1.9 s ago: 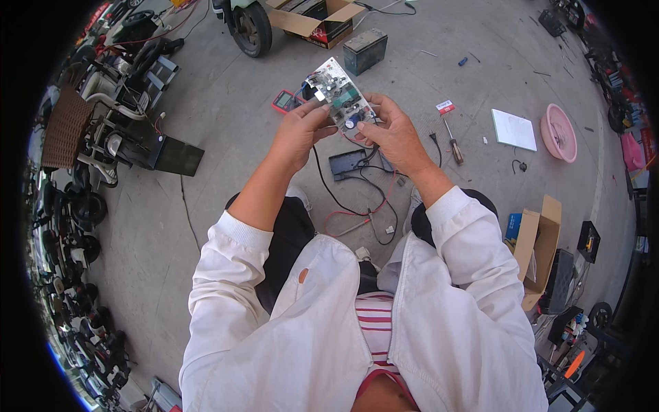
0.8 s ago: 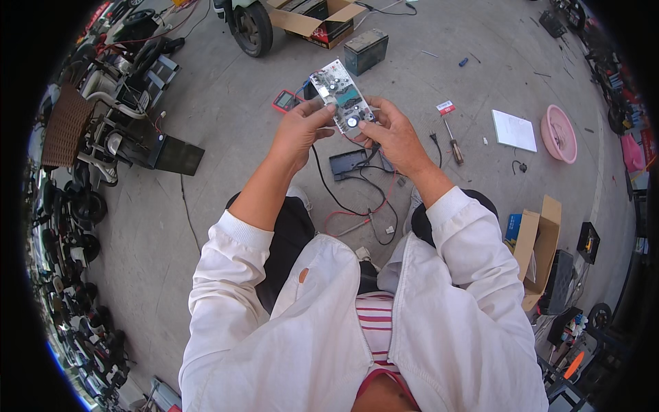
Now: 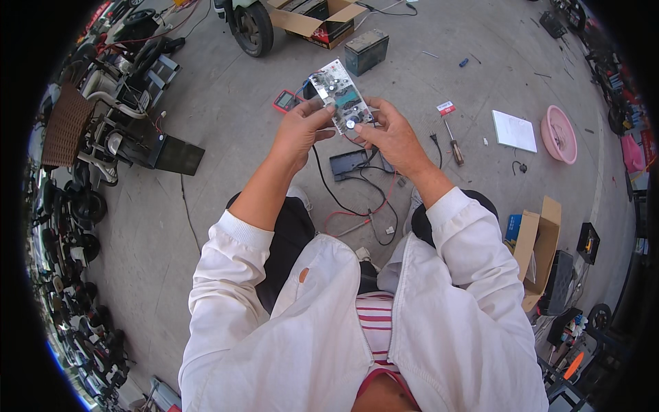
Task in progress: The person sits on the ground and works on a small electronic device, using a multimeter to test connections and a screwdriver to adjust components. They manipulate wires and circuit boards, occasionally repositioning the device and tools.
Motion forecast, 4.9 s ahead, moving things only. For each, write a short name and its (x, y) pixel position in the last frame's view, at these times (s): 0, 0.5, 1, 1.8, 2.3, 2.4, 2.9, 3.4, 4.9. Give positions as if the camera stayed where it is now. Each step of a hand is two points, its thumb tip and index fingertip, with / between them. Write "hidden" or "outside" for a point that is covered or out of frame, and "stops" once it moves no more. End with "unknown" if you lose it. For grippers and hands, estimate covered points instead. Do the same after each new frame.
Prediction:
right hand: (358, 128)/(362, 105) (358, 129)/(363, 105) (351, 131)/(358, 112) (348, 133)/(357, 120) (346, 135)/(356, 129) stops

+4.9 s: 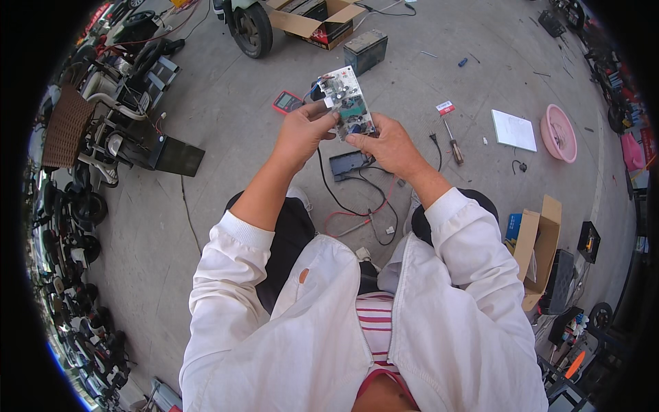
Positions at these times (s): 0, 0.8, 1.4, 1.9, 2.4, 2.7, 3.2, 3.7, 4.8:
left hand: (339, 114)/(337, 107) (342, 119)/(337, 106) (345, 125)/(335, 108) (342, 126)/(335, 108) stops

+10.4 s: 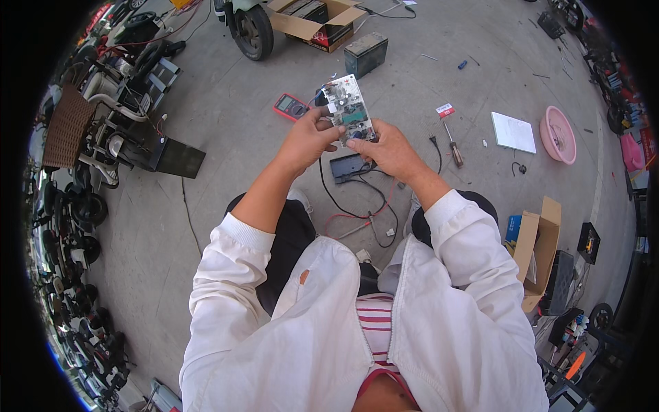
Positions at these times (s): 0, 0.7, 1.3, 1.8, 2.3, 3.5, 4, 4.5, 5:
white circuit board with attached wires and fan: (348, 110) (348, 110) (348, 111) (348, 111) (348, 111) (348, 111) (346, 110) (329, 97) (330, 99)
left hand: (344, 127)/(336, 113) (341, 127)/(338, 114) (338, 130)/(337, 113) (340, 128)/(337, 114) (338, 133)/(337, 115) (340, 124)/(338, 116) (341, 122)/(335, 113) (324, 109)/(320, 104) (326, 111)/(317, 105)
right hand: (350, 143)/(357, 138) (350, 144)/(360, 141) (350, 145)/(359, 141) (350, 145)/(359, 141) (351, 145)/(360, 141) (350, 145)/(358, 141) (354, 134)/(356, 138) (365, 125)/(354, 134) (361, 133)/(356, 136)

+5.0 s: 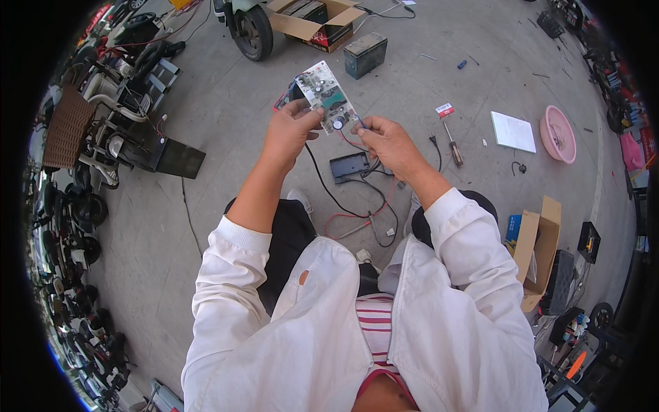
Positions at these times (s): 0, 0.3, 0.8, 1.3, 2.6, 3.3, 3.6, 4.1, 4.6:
white circuit board with attached wires and fan: (327, 97) (327, 97) (327, 98) (326, 98) (300, 94) (330, 107) (339, 110) (349, 110) (355, 119)
left hand: (323, 110)/(314, 104) (324, 109)/(316, 103) (324, 110)/(316, 104) (322, 110)/(315, 104) (292, 98)/(294, 103) (323, 114)/(323, 118) (337, 119)/(334, 123) (323, 110)/(324, 114) (319, 117)/(315, 112)
right hand: (359, 131)/(354, 134) (358, 134)/(353, 136) (355, 137)/(354, 141) (356, 136)/(354, 141) (349, 146)/(352, 145) (343, 143)/(351, 125) (343, 143)/(359, 114) (355, 127)/(363, 115) (368, 122)/(368, 115)

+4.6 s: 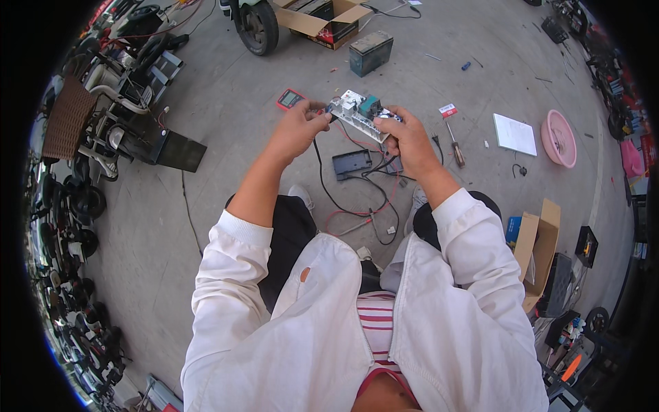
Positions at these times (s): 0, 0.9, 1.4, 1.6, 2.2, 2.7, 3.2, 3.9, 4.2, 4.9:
white circuit board with attached wires and fan: (364, 116) (360, 123) (358, 123) (358, 123) (362, 126) (402, 118) (420, 120) (392, 120) (381, 118) (385, 122)
left hand: (328, 114)/(323, 108) (320, 106)/(331, 128) (300, 88)/(312, 91) (301, 90)/(314, 93) (294, 92)/(288, 96) (311, 97)/(316, 103) (334, 96)/(362, 118) (347, 104)/(360, 106) (345, 103)/(350, 99) (332, 87)/(344, 97)
right hand: (377, 121)/(377, 113) (384, 137)/(375, 112) (379, 140)/(375, 116) (379, 141)/(374, 117) (379, 134)/(376, 118) (439, 127)/(421, 108) (460, 135)/(438, 109) (417, 139)/(409, 113) (397, 146)/(403, 110) (394, 152)/(405, 122)

